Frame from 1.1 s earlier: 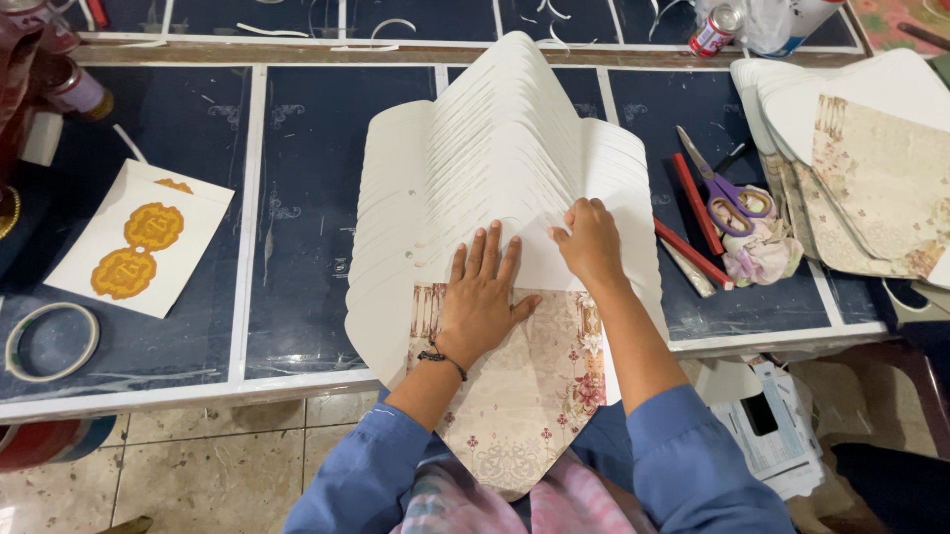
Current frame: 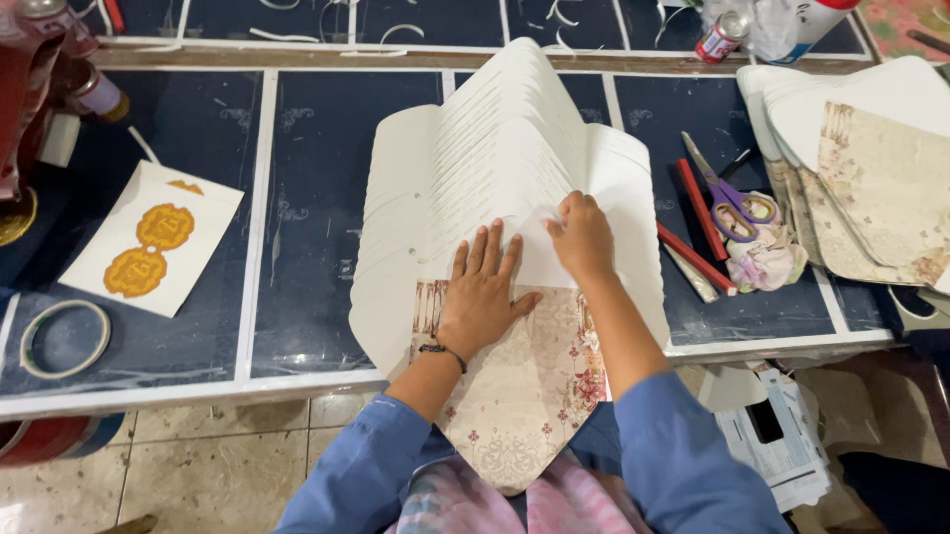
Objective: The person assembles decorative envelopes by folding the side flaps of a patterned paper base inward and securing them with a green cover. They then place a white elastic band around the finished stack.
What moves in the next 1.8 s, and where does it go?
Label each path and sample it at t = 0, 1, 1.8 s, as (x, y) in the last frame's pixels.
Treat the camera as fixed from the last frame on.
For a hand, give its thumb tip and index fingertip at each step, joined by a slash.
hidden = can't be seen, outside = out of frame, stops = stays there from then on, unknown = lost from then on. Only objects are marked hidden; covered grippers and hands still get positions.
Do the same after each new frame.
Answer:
left hand: (542, 297)/(517, 240) (550, 249)/(509, 196) (548, 252)/(506, 198)
right hand: (551, 225)/(559, 222) (566, 202)/(567, 195) (553, 201)/(555, 201)

